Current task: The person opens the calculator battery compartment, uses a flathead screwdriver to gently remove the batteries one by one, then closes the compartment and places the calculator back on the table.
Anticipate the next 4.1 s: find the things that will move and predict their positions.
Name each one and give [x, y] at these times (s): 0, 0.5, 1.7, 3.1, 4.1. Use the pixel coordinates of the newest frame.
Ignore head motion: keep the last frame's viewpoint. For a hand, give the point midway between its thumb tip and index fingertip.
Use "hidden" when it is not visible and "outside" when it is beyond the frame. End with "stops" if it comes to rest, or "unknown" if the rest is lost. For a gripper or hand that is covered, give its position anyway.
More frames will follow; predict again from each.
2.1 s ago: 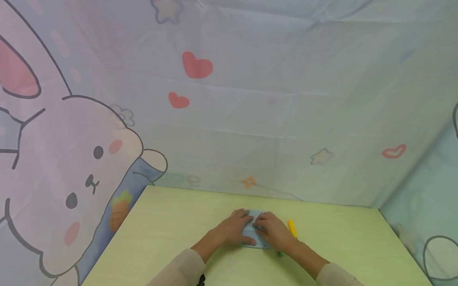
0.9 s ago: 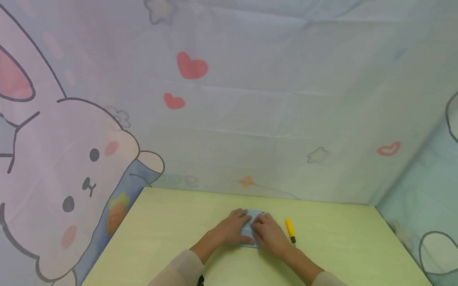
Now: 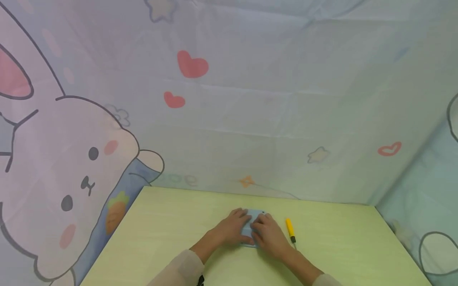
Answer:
right hand: [248, 224] [248, 225] [251, 219] [265, 213] [265, 214]

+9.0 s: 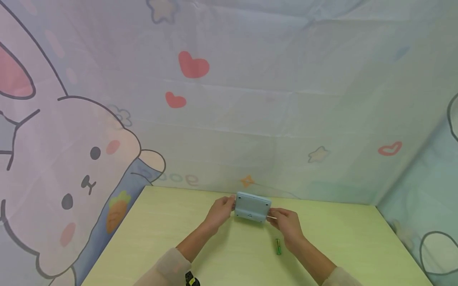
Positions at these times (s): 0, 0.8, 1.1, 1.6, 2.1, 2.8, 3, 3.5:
light blue calculator: [253, 207] [252, 208] [252, 208] [251, 209] [250, 211] [249, 217] stops
right hand: [267, 207] [266, 205] [265, 207] [265, 209] [264, 212] [262, 215] [261, 216] [258, 214]

